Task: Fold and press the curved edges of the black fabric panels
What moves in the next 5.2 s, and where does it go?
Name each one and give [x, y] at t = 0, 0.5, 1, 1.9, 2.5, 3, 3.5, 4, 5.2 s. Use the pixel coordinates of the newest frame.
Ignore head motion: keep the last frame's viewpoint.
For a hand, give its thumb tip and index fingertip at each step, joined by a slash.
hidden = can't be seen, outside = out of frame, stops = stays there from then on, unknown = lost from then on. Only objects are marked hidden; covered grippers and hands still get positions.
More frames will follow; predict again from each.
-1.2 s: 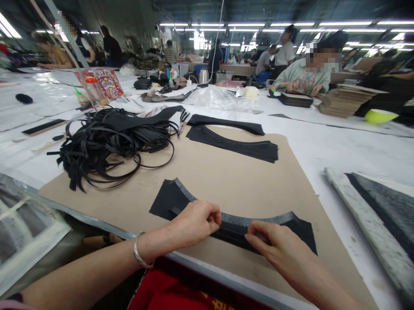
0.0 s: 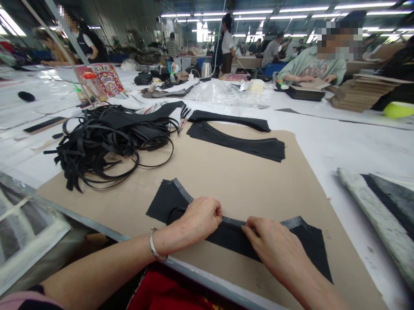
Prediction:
left hand: [217, 218]/[220, 224] [217, 218]/[221, 223] [217, 217]/[220, 216] [219, 236]/[245, 232] [221, 236]/[249, 232] [228, 236]/[256, 232] [226, 236]/[256, 232] [228, 239]/[258, 232] [230, 240]/[258, 233]
right hand: [248, 225]/[250, 238] [249, 223]/[251, 237] [247, 225]/[249, 234] [263, 226]/[272, 235] [274, 229]/[278, 235] [281, 228]/[292, 229] [297, 229]/[296, 230] [296, 230]/[297, 232] [299, 227]/[301, 228]

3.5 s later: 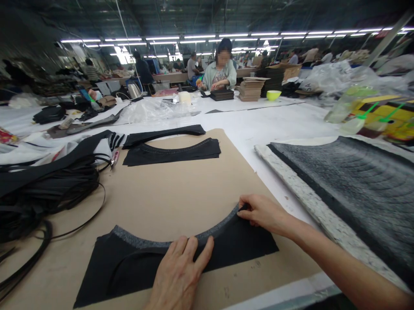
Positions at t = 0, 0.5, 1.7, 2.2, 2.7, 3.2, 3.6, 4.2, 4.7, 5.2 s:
thin black strip: [188, 244] [188, 245] [188, 246] [206, 241] [176, 253] [180, 249] [180, 248] [180, 249] [174, 250] [172, 248]
left hand: [186, 263]/[211, 237] [189, 264]/[212, 237] [191, 263]/[213, 238] [206, 273]/[211, 242] [155, 270]/[169, 251] [132, 258]/[138, 244] [124, 255]/[133, 249] [127, 252]/[132, 247] [120, 245]/[122, 240] [118, 242]/[120, 237]
right hand: [241, 213]/[241, 213] [240, 214]/[242, 215] [240, 211]/[242, 210] [236, 218]/[237, 213] [191, 251]/[179, 246] [186, 257]/[166, 257] [186, 257]/[160, 258] [188, 259]/[163, 259] [165, 262]/[139, 255] [161, 263]/[139, 255]

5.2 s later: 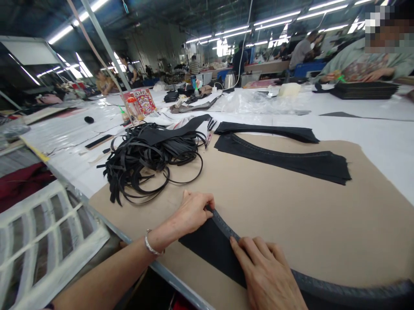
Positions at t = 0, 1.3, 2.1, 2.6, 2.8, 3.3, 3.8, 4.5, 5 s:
black curved fabric panel: [265, 277] [265, 277] [265, 277] [240, 263] [239, 264] [239, 266] [240, 265] [236, 260] [235, 260]
thin black strip: [269, 263] [249, 250] [247, 250] hidden hidden hidden hidden hidden hidden
left hand: [211, 214]/[213, 211] [209, 207]/[207, 202] [204, 205]/[218, 197] [205, 208]/[212, 211] [205, 208]/[210, 212] [200, 205]/[210, 214] [193, 213]/[206, 212] [190, 213]/[202, 212] [191, 214]/[202, 211]
right hand: [250, 266]/[232, 241] [226, 240]/[211, 223] [220, 222]/[218, 208] [219, 217]/[215, 215] [221, 219]/[213, 216] [221, 225]/[210, 222] [221, 230]/[211, 215] [215, 220]/[206, 209] [213, 215]/[204, 212]

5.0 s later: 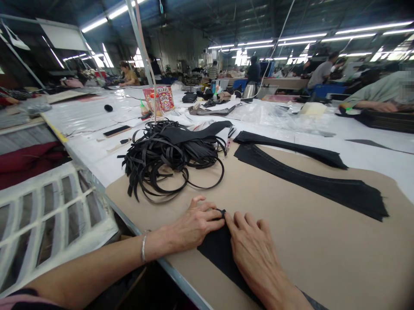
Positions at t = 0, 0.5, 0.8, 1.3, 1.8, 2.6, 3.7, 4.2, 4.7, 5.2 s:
black curved fabric panel: [263, 286] [262, 284] [270, 293] outside outside outside outside outside outside outside
left hand: [214, 224]/[227, 223] [214, 226]/[227, 224] [215, 225]/[228, 225] [240, 240]/[251, 239] [242, 239]/[256, 257] [241, 252]/[262, 260] [249, 270]/[280, 280] [248, 278]/[280, 284] [252, 282]/[275, 284] [234, 254]/[253, 249]
right hand: [238, 230]/[227, 223] [234, 226]/[224, 217] [240, 223]/[230, 210] [261, 261]/[255, 250] [271, 270]/[263, 265] [285, 286]/[277, 288] [298, 299]/[286, 301] outside outside outside

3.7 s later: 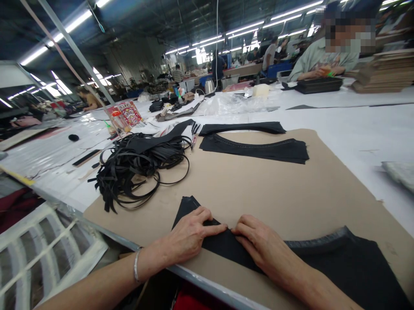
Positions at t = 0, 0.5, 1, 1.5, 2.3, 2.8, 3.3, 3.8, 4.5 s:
black curved fabric panel: [254, 255] [257, 259] [254, 258] [253, 257] [258, 269] [258, 270] [258, 271] [258, 271] [259, 274]
left hand: [207, 230]/[229, 228] [207, 236]/[228, 230] [205, 235]/[221, 230] [196, 223]/[210, 214] [218, 231]/[231, 236] [219, 242]/[237, 239] [220, 250]/[241, 244] [225, 251]/[242, 250] [235, 265]/[258, 259]
right hand: [239, 235]/[232, 239] [246, 240]/[240, 245] [245, 239]/[238, 247] [247, 241]/[240, 249] [237, 241]/[234, 244] [249, 250]/[244, 255] [262, 258]/[252, 262] [271, 263]/[262, 267] [275, 265]/[271, 273]

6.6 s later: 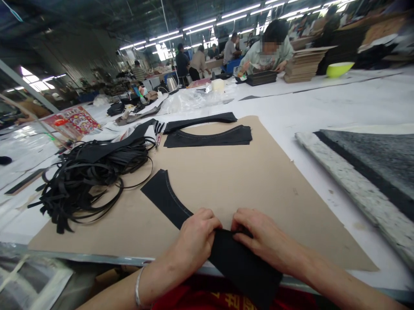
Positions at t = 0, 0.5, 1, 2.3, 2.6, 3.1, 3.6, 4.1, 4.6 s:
left hand: [212, 228]/[223, 234] [214, 241]/[229, 231] [216, 245]/[232, 231] [236, 240]/[256, 242] [241, 245]/[258, 246] [248, 246]/[261, 238] [251, 250]/[262, 236] stops
right hand: [240, 235]/[236, 236] [246, 237]/[242, 244] [246, 238]/[244, 245] [265, 238]/[260, 241] [271, 238]/[269, 244] [278, 242]/[270, 248] [280, 246]/[268, 247] [290, 249]/[260, 238] [302, 260]/[268, 241]

